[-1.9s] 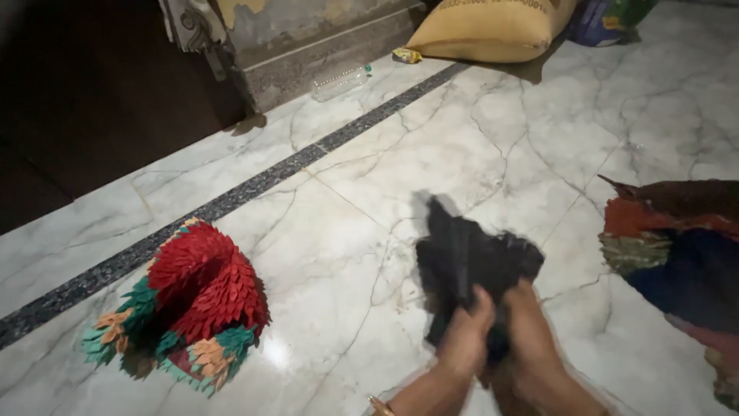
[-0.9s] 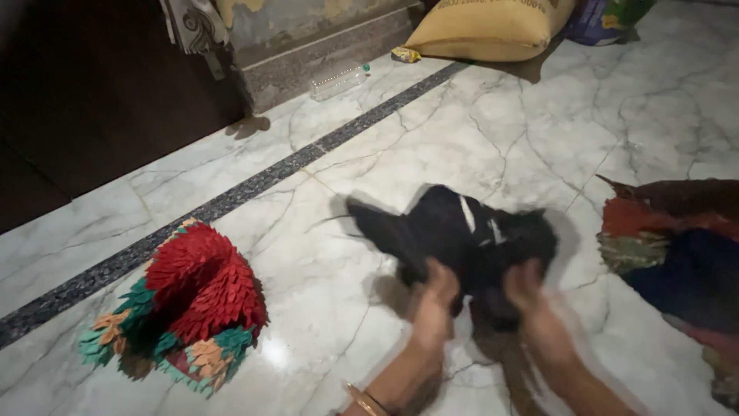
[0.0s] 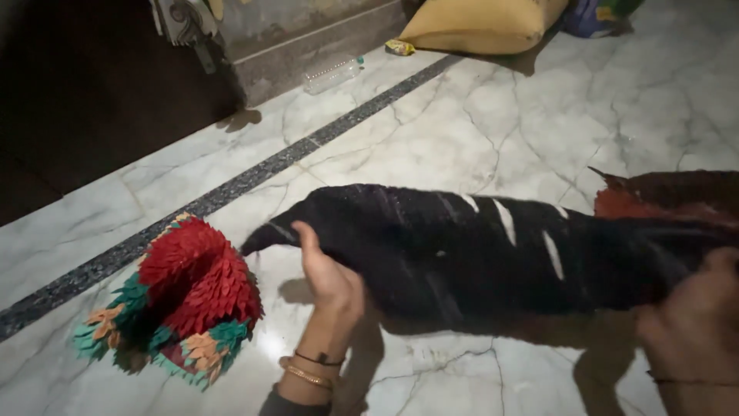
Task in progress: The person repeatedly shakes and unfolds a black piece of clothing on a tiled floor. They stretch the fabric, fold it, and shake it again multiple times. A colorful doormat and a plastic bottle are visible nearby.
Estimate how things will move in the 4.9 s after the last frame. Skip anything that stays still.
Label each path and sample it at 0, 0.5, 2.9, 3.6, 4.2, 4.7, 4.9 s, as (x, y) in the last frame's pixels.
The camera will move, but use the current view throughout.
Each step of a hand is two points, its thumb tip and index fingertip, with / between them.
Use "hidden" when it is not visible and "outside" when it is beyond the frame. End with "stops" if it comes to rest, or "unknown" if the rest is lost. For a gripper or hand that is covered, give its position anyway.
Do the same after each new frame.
black cloth with white marks: (491, 254) (488, 262) (481, 272) (486, 288) (481, 285) (472, 290) (477, 276)
left hand: (318, 221)/(358, 202) (324, 217)/(365, 206) (437, 252)/(435, 230) (383, 241)/(414, 237) (400, 243)/(429, 246) (413, 245)/(441, 248) (374, 238)/(417, 238)
right hand: (682, 236)/(613, 217) (644, 223)/(612, 210) (562, 247)/(522, 230) (600, 241)/(545, 238) (578, 239)/(524, 239) (550, 247)/(503, 254) (617, 239)/(553, 231)

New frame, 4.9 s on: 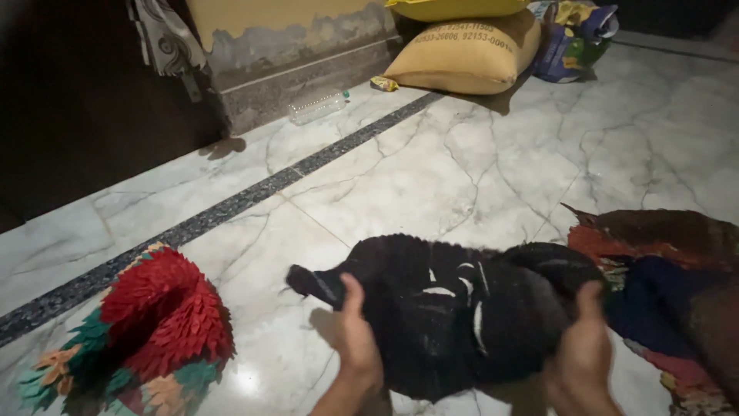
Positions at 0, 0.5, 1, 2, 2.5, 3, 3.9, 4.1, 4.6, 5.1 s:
black cloth with white marks: (456, 312) (473, 304) (468, 313) (465, 314) (430, 289) (439, 291) (497, 320) (480, 275) (476, 321) (464, 361)
left hand: (354, 272)/(398, 272) (329, 269)/(373, 268) (340, 269)/(391, 256) (374, 260)/(412, 254) (422, 342)/(415, 336) (401, 255)/(385, 247) (404, 355)/(367, 304) (402, 381)/(370, 320) (408, 412)/(378, 340) (403, 413)/(389, 350)
right hand: (589, 279)/(529, 268) (642, 273)/(588, 265) (619, 274)/(569, 264) (585, 262)/(544, 256) (445, 345)/(441, 260) (473, 258)/(475, 249) (540, 267)/(560, 261) (538, 325)/(558, 295) (544, 306)/(531, 263) (460, 332)/(467, 319)

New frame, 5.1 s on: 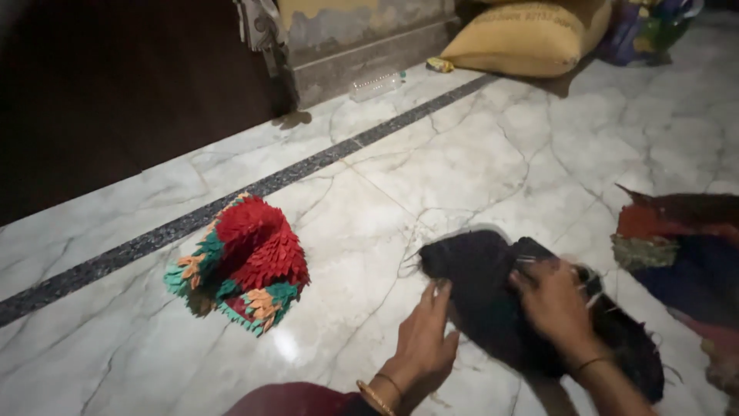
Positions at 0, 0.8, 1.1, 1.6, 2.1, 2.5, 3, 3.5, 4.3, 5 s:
black cloth with white marks: (514, 303) (504, 262) (507, 327) (538, 281) (523, 280) (492, 301) (496, 304) (481, 297) (500, 281) (506, 259)
left hand: (457, 334)/(447, 284) (449, 315)/(434, 285) (458, 313)/(450, 282) (505, 334)/(481, 271) (489, 329)/(461, 268) (456, 328)/(420, 293) (451, 319)/(443, 303) (442, 269)/(450, 262) (380, 237)/(405, 244) (382, 239)/(398, 251)
right hand: (513, 277)/(519, 269) (575, 251)/(574, 239) (517, 299)/(517, 286) (557, 238)/(582, 231) (584, 255)/(589, 222) (523, 354)/(499, 323) (557, 310)/(570, 318) (477, 292)/(475, 296) (633, 270)/(618, 266) (602, 268)/(576, 257)

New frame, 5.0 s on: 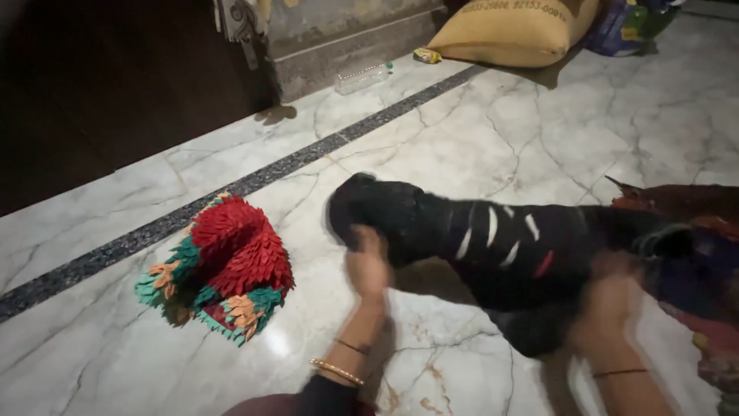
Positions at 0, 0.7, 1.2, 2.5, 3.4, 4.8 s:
black cloth with white marks: (497, 248) (441, 259) (458, 255) (472, 265) (475, 255) (458, 261)
left hand: (369, 231)/(387, 242) (430, 255)/(449, 250) (455, 261)/(452, 270) (427, 238)/(445, 240) (387, 225)/(419, 216) (385, 232)/(415, 219)
right hand: (594, 255)/(567, 245) (481, 258)/(451, 259) (480, 265)/(470, 263) (540, 238)/(522, 230) (575, 239)/(550, 237) (536, 235)/(511, 230)

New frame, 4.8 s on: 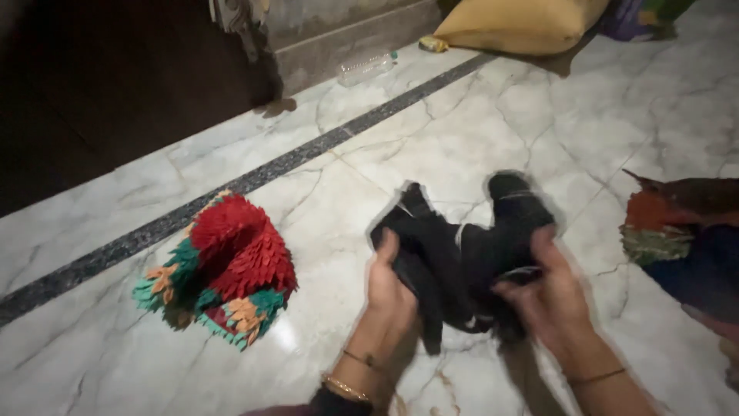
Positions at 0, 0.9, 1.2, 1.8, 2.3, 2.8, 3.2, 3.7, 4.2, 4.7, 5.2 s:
black cloth with white marks: (464, 260) (492, 211) (495, 216) (495, 239) (473, 235) (450, 258) (458, 258) (504, 234) (511, 228) (504, 217) (489, 225)
left hand: (388, 230)/(419, 217) (364, 219)/(401, 202) (330, 206)/(361, 185) (350, 211)/(379, 193) (354, 210)/(375, 201) (414, 240)/(437, 239) (429, 241)/(438, 233) (409, 239)/(432, 235) (403, 230)/(411, 224) (385, 226)/(392, 216) (379, 228)/(391, 213)
right hand: (545, 232)/(519, 227) (596, 220)/(552, 214) (718, 211)/(663, 189) (640, 229)/(637, 221) (571, 248)/(572, 223) (468, 266)/(454, 268) (472, 287)/(472, 275) (568, 254)/(560, 252) (621, 240)/(613, 239) (620, 235)/(611, 219) (587, 237)/(575, 224)

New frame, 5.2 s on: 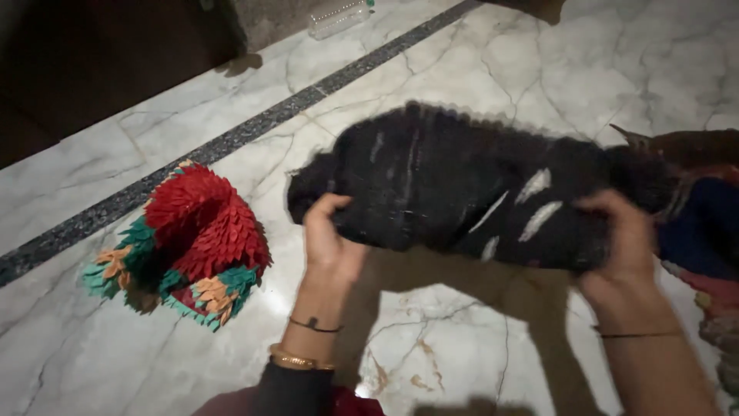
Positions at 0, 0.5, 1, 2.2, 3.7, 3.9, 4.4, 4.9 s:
black cloth with white marks: (468, 191) (472, 205) (476, 201) (482, 191) (461, 249) (473, 187) (478, 208) (467, 235)
left hand: (351, 198)/(364, 182) (372, 192)/(389, 182) (386, 202)/(408, 188) (334, 178)/(378, 163) (424, 215)/(453, 209) (322, 178)/(366, 162) (359, 178)/(404, 167) (394, 207)/(427, 200)
right hand: (570, 200)/(558, 186) (558, 201)/(553, 199) (539, 208)/(534, 209) (595, 197)/(584, 192) (484, 241)/(477, 244) (604, 190)/(591, 182) (567, 200)/(556, 198) (518, 224)/(512, 222)

